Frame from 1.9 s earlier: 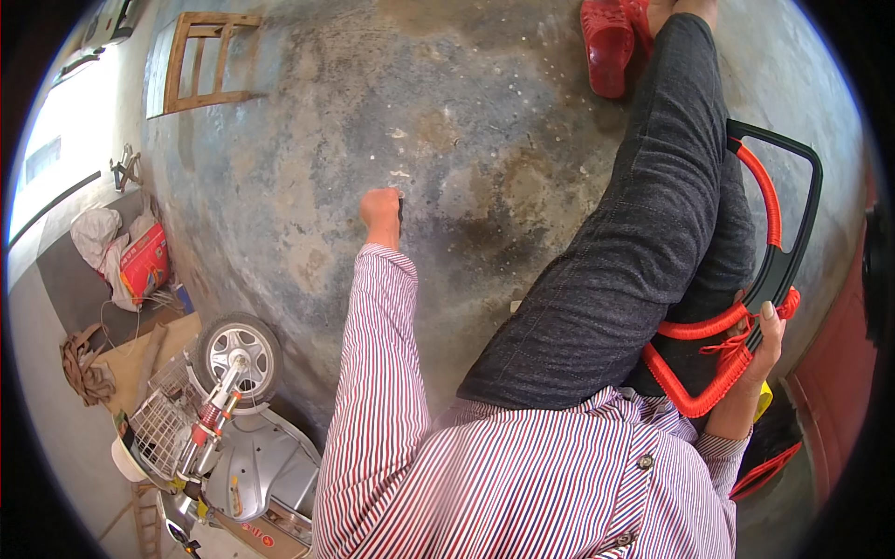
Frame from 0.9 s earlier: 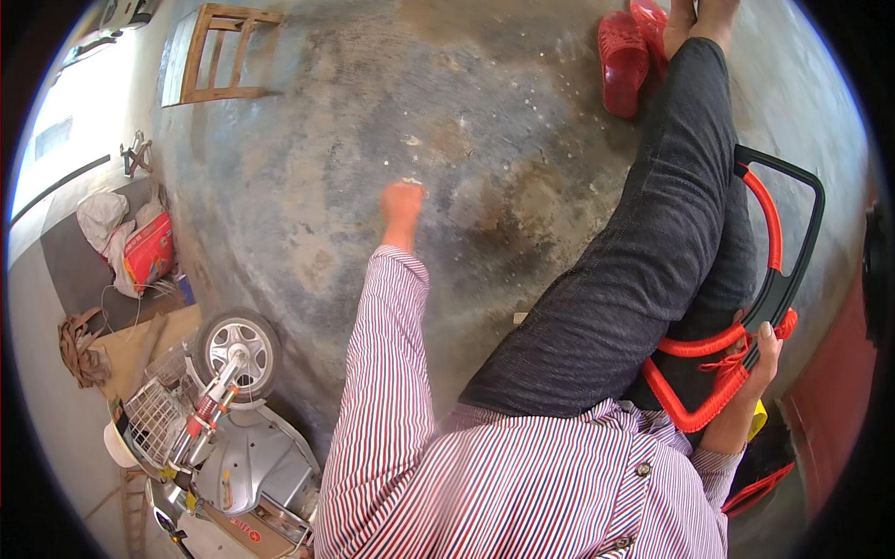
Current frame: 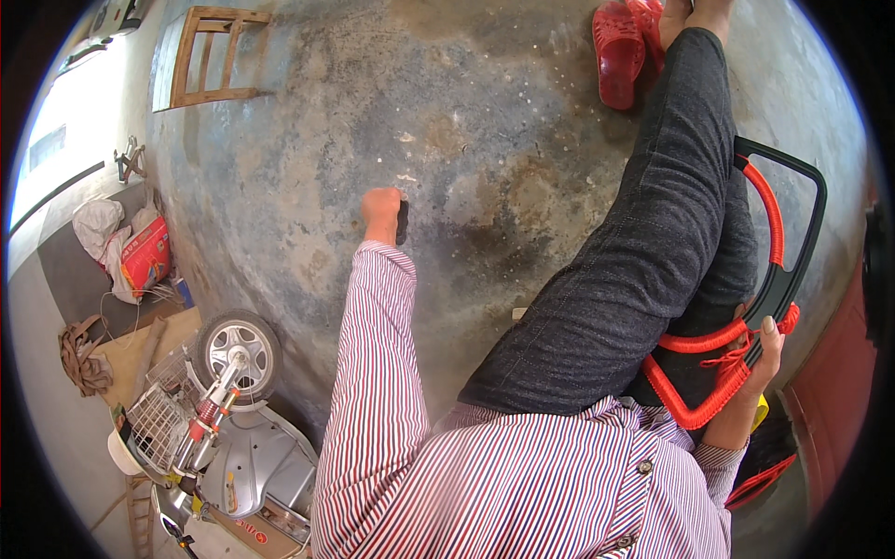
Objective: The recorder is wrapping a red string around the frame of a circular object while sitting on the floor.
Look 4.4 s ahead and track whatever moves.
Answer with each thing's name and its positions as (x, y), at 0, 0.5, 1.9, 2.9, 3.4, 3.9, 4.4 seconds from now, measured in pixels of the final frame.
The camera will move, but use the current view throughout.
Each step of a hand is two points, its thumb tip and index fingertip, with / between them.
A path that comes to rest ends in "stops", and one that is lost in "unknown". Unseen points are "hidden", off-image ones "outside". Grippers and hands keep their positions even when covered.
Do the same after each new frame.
left hand: (399, 194)/(390, 200) (390, 193)/(380, 196) (509, 138)/(502, 137) (411, 186)/(402, 185) (406, 192)/(396, 195) stops

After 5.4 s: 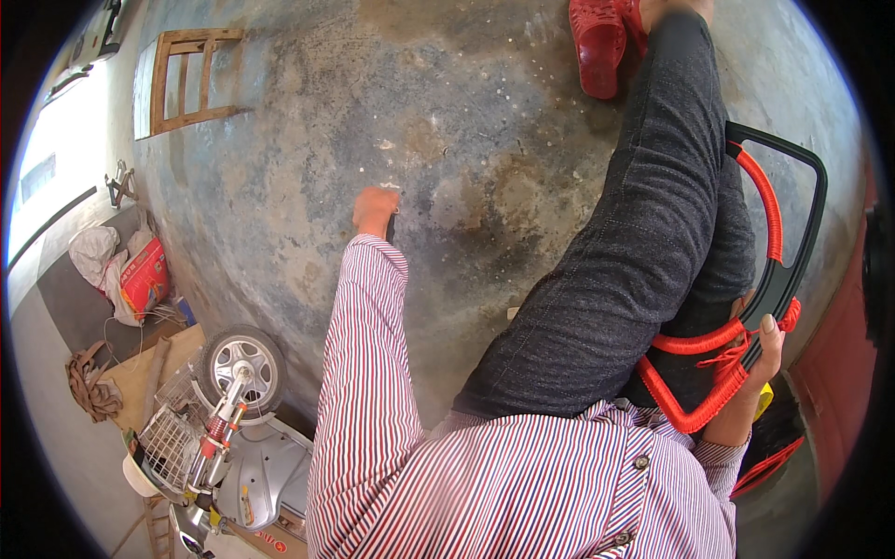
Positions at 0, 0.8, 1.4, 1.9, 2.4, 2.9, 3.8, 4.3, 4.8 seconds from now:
bundle of red string: (779, 324) (779, 323) (778, 324) (780, 323) (781, 318) (780, 315) (776, 308) stops
right hand: (768, 319)/(757, 291) (765, 319)/(755, 292) (765, 321)/(758, 292) (768, 319)/(758, 293) (765, 315)/(758, 290) (769, 303)/(757, 288) (769, 288)/(754, 288) stops

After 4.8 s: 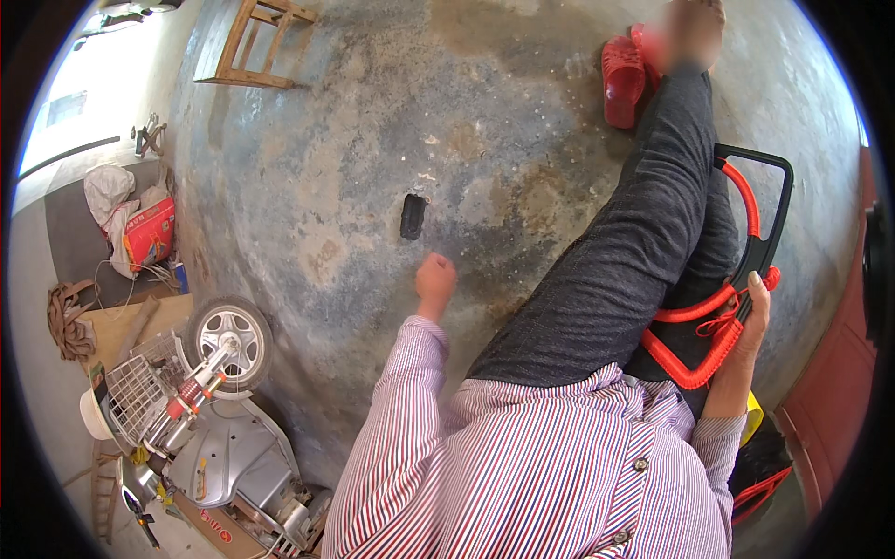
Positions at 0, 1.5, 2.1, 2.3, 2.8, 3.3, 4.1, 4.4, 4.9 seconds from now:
black plastic frame partly wrapped in red string: (750, 261) (731, 257) (719, 246) (719, 246) (722, 245) (727, 249) (732, 258) (730, 254) (743, 272)
bundle of red string: (762, 289) (743, 294) (753, 354) (741, 343) (764, 351) (760, 442) (721, 331) (731, 350) (772, 400)
left hand: (448, 263)/(444, 265) (432, 236)/(427, 233) (660, 282)/(661, 276) (691, 293)/(693, 282) (707, 279)/(710, 257) (707, 285)/(717, 275) (716, 271)/(713, 280) (709, 272)/(710, 271) (722, 290)/(723, 286)
right hand: (752, 275)/(745, 276) (750, 267)/(736, 277) (765, 324)/(762, 326) (743, 318)/(739, 312) (765, 333)/(767, 318) (751, 444)/(770, 434) (708, 303)/(699, 308) (720, 332)/(713, 324) (775, 410)/(776, 375)

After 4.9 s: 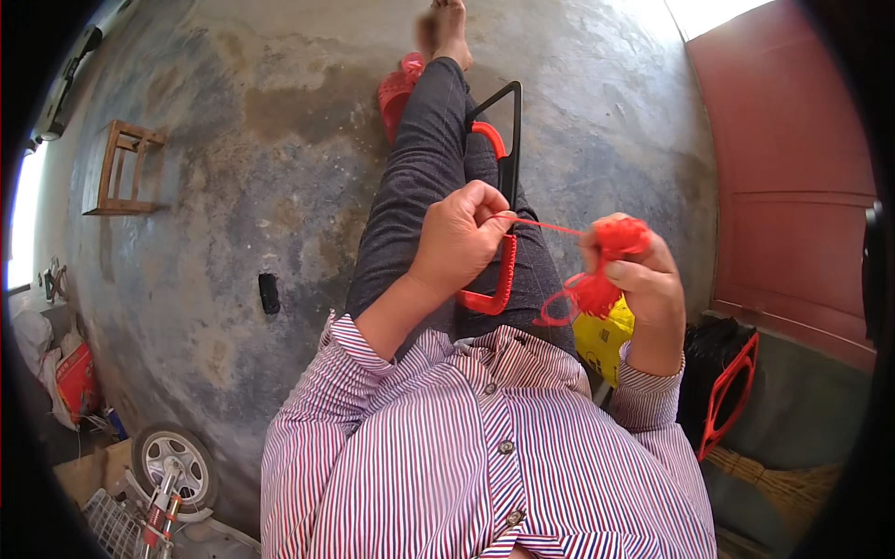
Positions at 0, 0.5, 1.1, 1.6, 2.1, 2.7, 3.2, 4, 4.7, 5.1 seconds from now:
bundle of red string: (606, 266) (511, 247) (557, 234) (590, 271) (552, 275) (552, 281) (547, 278) (547, 278) (571, 248) (588, 245)
left hand: (505, 216)/(502, 212) (490, 225)/(482, 227) (502, 195)/(503, 190) (483, 263)/(490, 240) (509, 274)/(522, 274) (507, 277)/(521, 272) (510, 274)/(522, 271) (505, 280)/(523, 272) (483, 229)/(486, 218) (505, 230)/(505, 206)
right hand: (617, 271)/(591, 241) (513, 248)/(508, 230) (587, 220)/(579, 200) (587, 242)/(588, 247) (532, 260)/(535, 266) (533, 269)/(535, 271) (524, 273)/(531, 274) (527, 269)/(530, 269) (562, 223)/(553, 210) (576, 226)/(582, 226)

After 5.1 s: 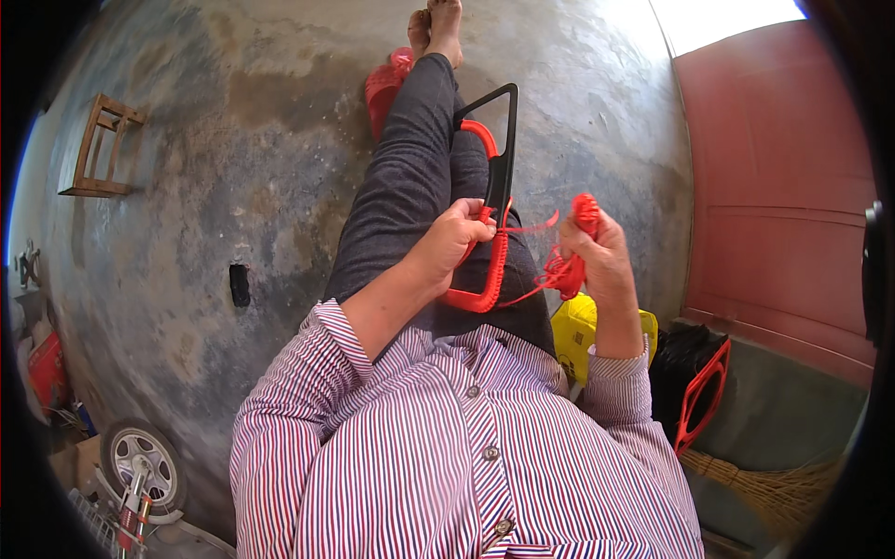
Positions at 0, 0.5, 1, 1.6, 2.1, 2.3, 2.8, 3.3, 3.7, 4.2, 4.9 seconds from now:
bundle of red string: (575, 247) (547, 248) (634, 307) (600, 279) (514, 197) (476, 226) (471, 249) (515, 224) (699, 288) (526, 242) (587, 273)
left hand: (491, 229)/(491, 205) (489, 230)/(495, 208) (491, 218)/(493, 212) (561, 283)/(557, 242) (530, 220)/(537, 210) (476, 249)/(470, 229) (465, 269)/(457, 251) (470, 223)/(469, 196) (493, 229)/(500, 208) (478, 233)/(488, 207) (486, 232)/(489, 198)
right hand: (565, 228)/(570, 228) (534, 226)/(529, 220) (633, 292)/(637, 295) (612, 265)/(593, 232) (583, 260)/(536, 244) (590, 213)/(570, 199) (497, 260)/(497, 240) (552, 239)/(544, 220) (732, 265)/(724, 252) (519, 229)/(518, 211) (585, 274)/(587, 243)

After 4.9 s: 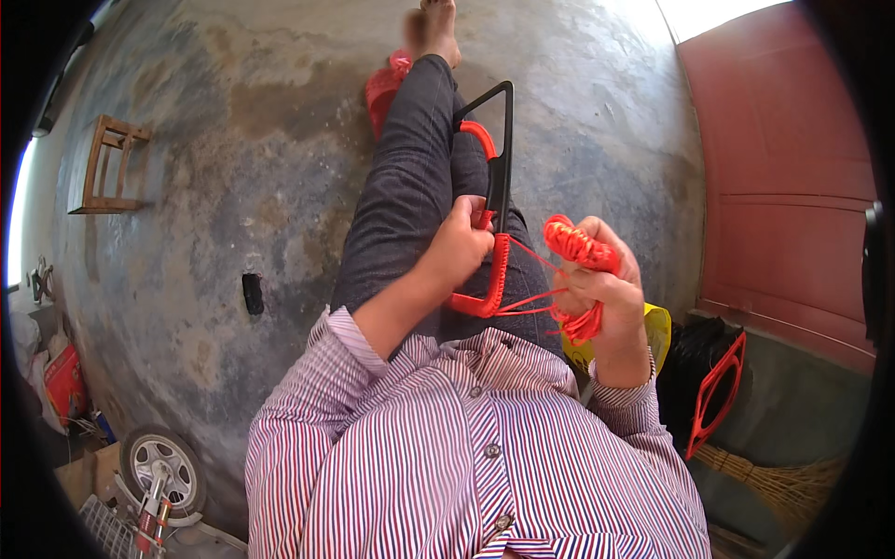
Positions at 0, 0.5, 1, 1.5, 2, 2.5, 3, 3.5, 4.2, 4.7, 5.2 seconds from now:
bundle of red string: (585, 275) (525, 255) (495, 246) (471, 229) (635, 228) (531, 249) (619, 266) (550, 283) (471, 243) (600, 218) (619, 236)
left hand: (486, 235)/(488, 200) (458, 209)/(456, 218) (446, 204)/(446, 217) (451, 198)/(436, 209) (498, 205)/(490, 202) (485, 217)/(479, 194) (493, 216)/(497, 209) (553, 280)/(561, 241) (476, 251)/(476, 234) (485, 218)/(487, 197) (493, 231)/(501, 209)
right hand: (582, 277)/(583, 245) (536, 257)/(531, 244) (499, 256)/(502, 236) (506, 248)/(509, 220) (655, 215)/(644, 199) (531, 228)/(522, 214) (611, 248)/(612, 252) (573, 253)/(536, 259) (494, 243)/(489, 227) (640, 234)/(632, 216) (633, 200)/(626, 196)

